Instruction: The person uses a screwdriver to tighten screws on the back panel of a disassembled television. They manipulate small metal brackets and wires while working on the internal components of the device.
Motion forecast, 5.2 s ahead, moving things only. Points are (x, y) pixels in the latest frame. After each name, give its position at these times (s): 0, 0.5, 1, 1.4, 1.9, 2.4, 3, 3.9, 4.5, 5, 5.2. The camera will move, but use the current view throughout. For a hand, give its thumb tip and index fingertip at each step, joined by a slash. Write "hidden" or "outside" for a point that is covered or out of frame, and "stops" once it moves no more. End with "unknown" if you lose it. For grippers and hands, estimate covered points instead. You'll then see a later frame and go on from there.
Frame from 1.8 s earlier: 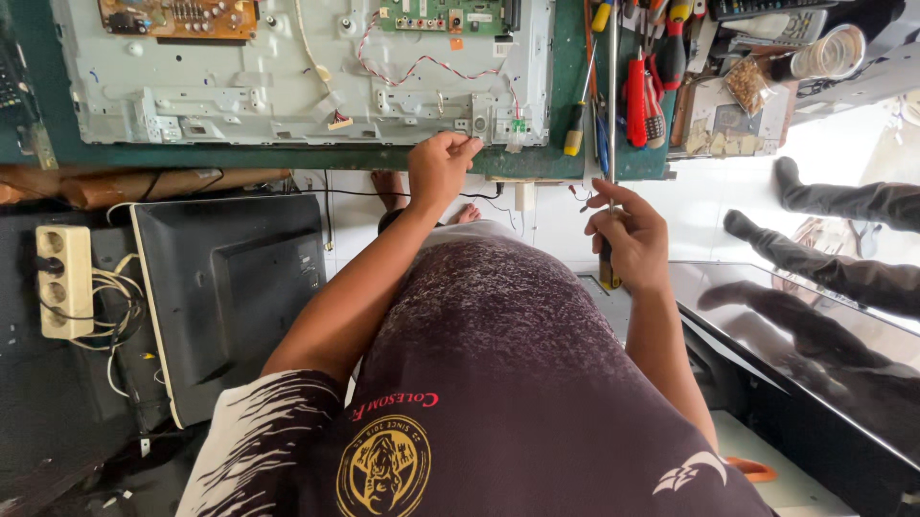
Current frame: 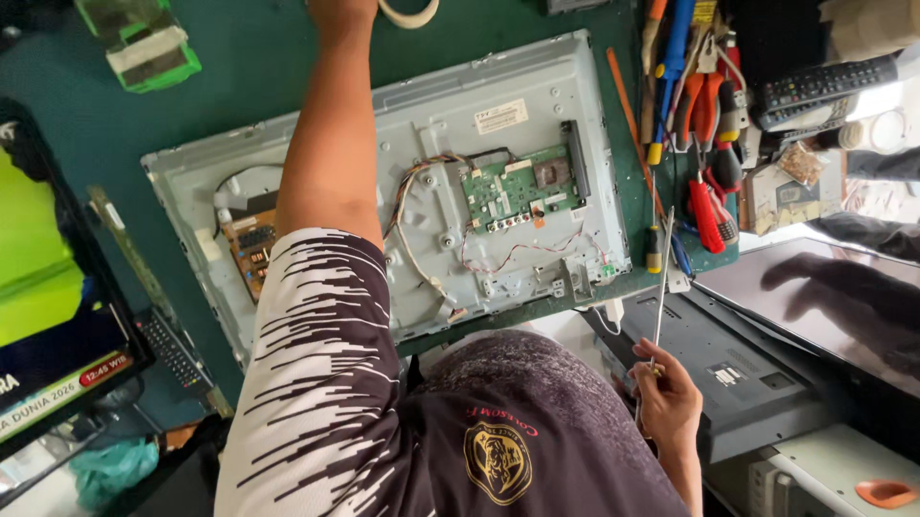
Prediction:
long screwdriver with yellow and black handle: (658, 327) (657, 335) (650, 299) (652, 301) (673, 309) (676, 315) (672, 311) (674, 310) (675, 313) (684, 310) (684, 305)
small silver metal bracket: hidden outside (419, 197) (534, 304) (530, 301) (501, 311) (501, 311) (504, 310) stops
right hand: (644, 365)/(643, 343) (643, 369)/(644, 346) (646, 337)/(638, 318) (655, 340)/(646, 323) (679, 352)/(669, 334) (680, 356)/(672, 337) (677, 353)/(668, 334) (678, 354)/(670, 334) (679, 355)/(671, 335) (687, 354)/(678, 334) (687, 351)/(678, 331)

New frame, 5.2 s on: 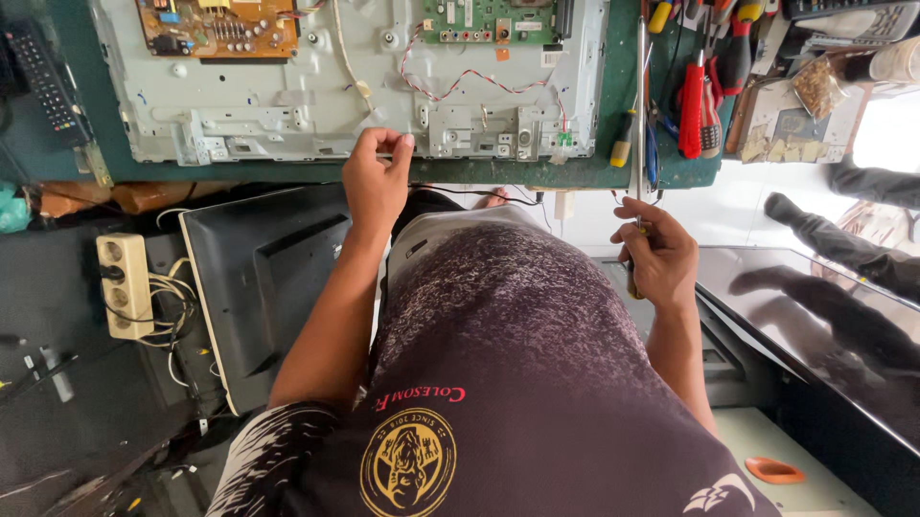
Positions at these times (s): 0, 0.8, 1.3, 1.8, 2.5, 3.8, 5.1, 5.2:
long screwdriver with yellow and black handle: (640, 172) (604, 185) (584, 192) (596, 185) (529, 217) (608, 259) (539, 184) (535, 182)
left hand: (407, 137)/(397, 141) outside outside outside (412, 154)/(415, 153) (441, 173)/(446, 176) (441, 149)/(448, 166) (440, 148)/(447, 165)
right hand: (627, 229)/(623, 202) (585, 225)/(585, 204) (556, 232)/(559, 215) (580, 221)/(572, 208) (556, 242)/(546, 229) (604, 269)/(575, 240) (500, 172)/(502, 169) (496, 171)/(499, 167)

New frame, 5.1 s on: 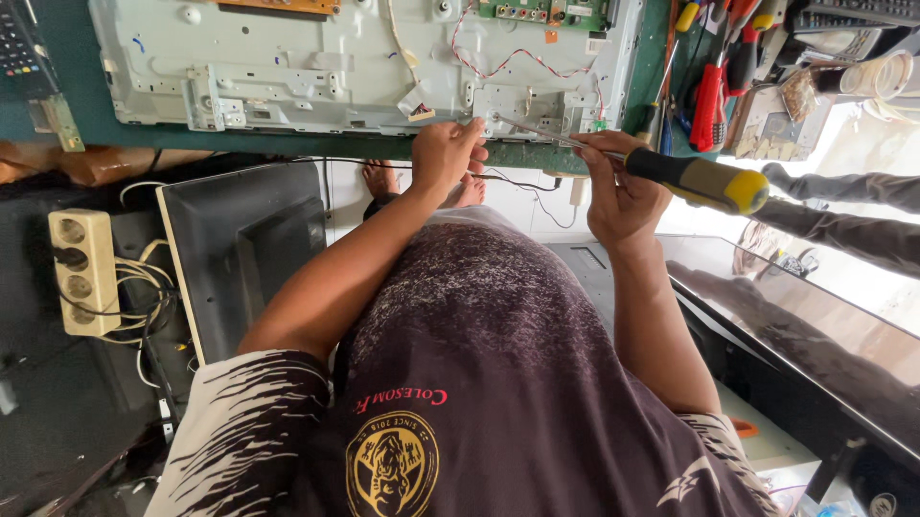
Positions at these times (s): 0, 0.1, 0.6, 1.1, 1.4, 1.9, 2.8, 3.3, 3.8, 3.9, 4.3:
long screwdriver with yellow and black handle: (630, 159) (627, 157) (597, 128) (602, 114) (602, 103) (592, 116) (564, 103) (584, 101) (590, 92) (633, 102) (791, 168)
left hand: (482, 121)/(483, 140) (481, 121)/(482, 140) (478, 119)/(483, 140) (477, 118)/(481, 140) (477, 118)/(480, 139) (475, 118)/(478, 138) (473, 123)/(471, 137) (512, 114)/(518, 117) (517, 115)/(514, 101) (508, 130)/(504, 84) (465, 127)/(483, 101)
right hand: (587, 146)/(590, 143) (584, 144)/(587, 140) (555, 123)/(565, 121) (551, 127)/(557, 109) (554, 125)/(552, 106) (542, 125)/(568, 123) (541, 119)/(548, 112) (552, 130)/(579, 96) (569, 119)/(607, 106) (611, 124)/(623, 92) (826, 178)/(830, 156)

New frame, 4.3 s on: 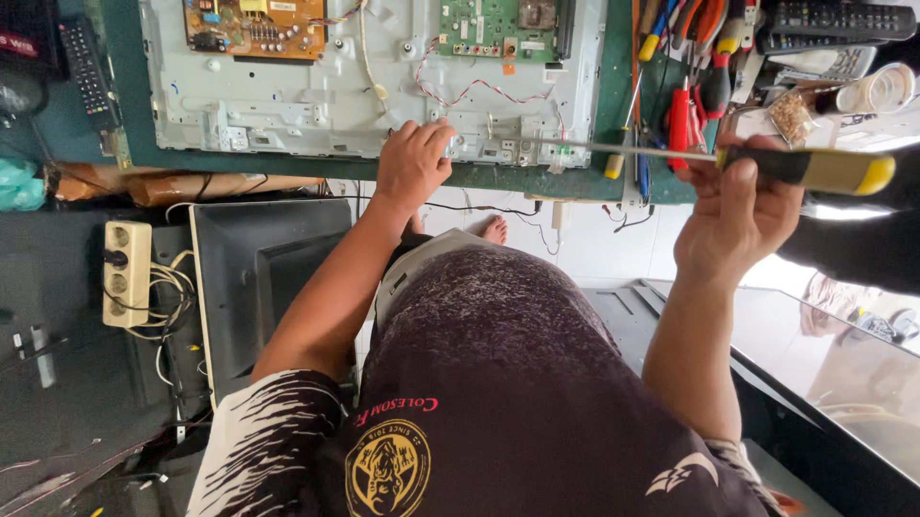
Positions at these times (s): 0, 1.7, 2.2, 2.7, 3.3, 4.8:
long screwdriver with yellow and black handle: (712, 158) hidden hidden (592, 264) (607, 218) (546, 233)
small silver metal bracket: hidden outside outside outside (400, 167) (316, 120)
left hand: (441, 153)/(453, 129) outside outside outside (376, 179)/(377, 160) (308, 130)/(297, 131)

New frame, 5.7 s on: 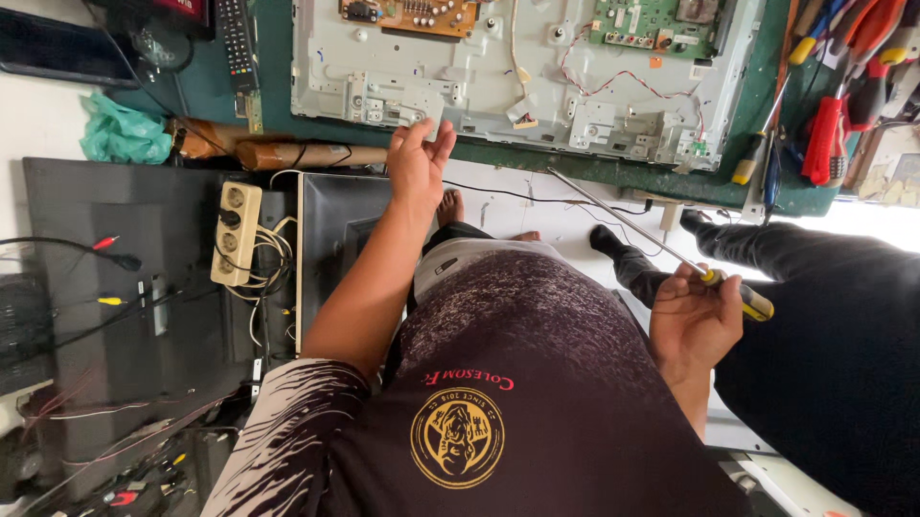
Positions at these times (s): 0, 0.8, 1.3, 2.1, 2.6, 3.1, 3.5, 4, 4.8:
small silver metal bracket: (437, 118) (427, 100) (427, 98) (427, 98) (419, 93) (426, 99) stops
left hand: (430, 120)/(419, 123) (437, 108)/(426, 116) (438, 103)/(419, 109) (439, 103)/(425, 113) (430, 100)/(406, 104) (437, 107)/(411, 111) (435, 104)/(416, 106) (440, 104)/(423, 113) (439, 99)/(428, 119)

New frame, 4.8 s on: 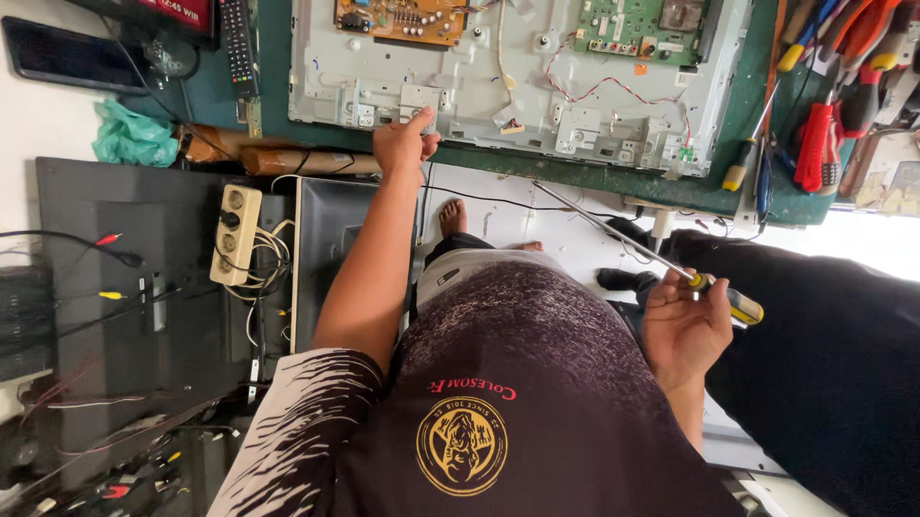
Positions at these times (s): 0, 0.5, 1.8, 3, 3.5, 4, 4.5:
long screwdriver with yellow and black handle: (655, 257) (646, 254) (642, 253) (661, 250) (696, 267) (673, 292) (678, 179)
small silver metal bracket: (420, 105) (416, 105) (413, 103) hidden hidden hidden (402, 71)
left hand: (430, 106)/(420, 125) (413, 100)/(417, 124) (421, 134)/(407, 96) (445, 85)/(443, 67) outside outside (542, 47)/(550, 46)
right hand: (724, 283)/(706, 284) (712, 276)/(691, 275) (705, 274)/(691, 274) (718, 276)/(699, 269) (751, 304)/(741, 294) (726, 332)/(709, 319) (750, 208)/(737, 205)

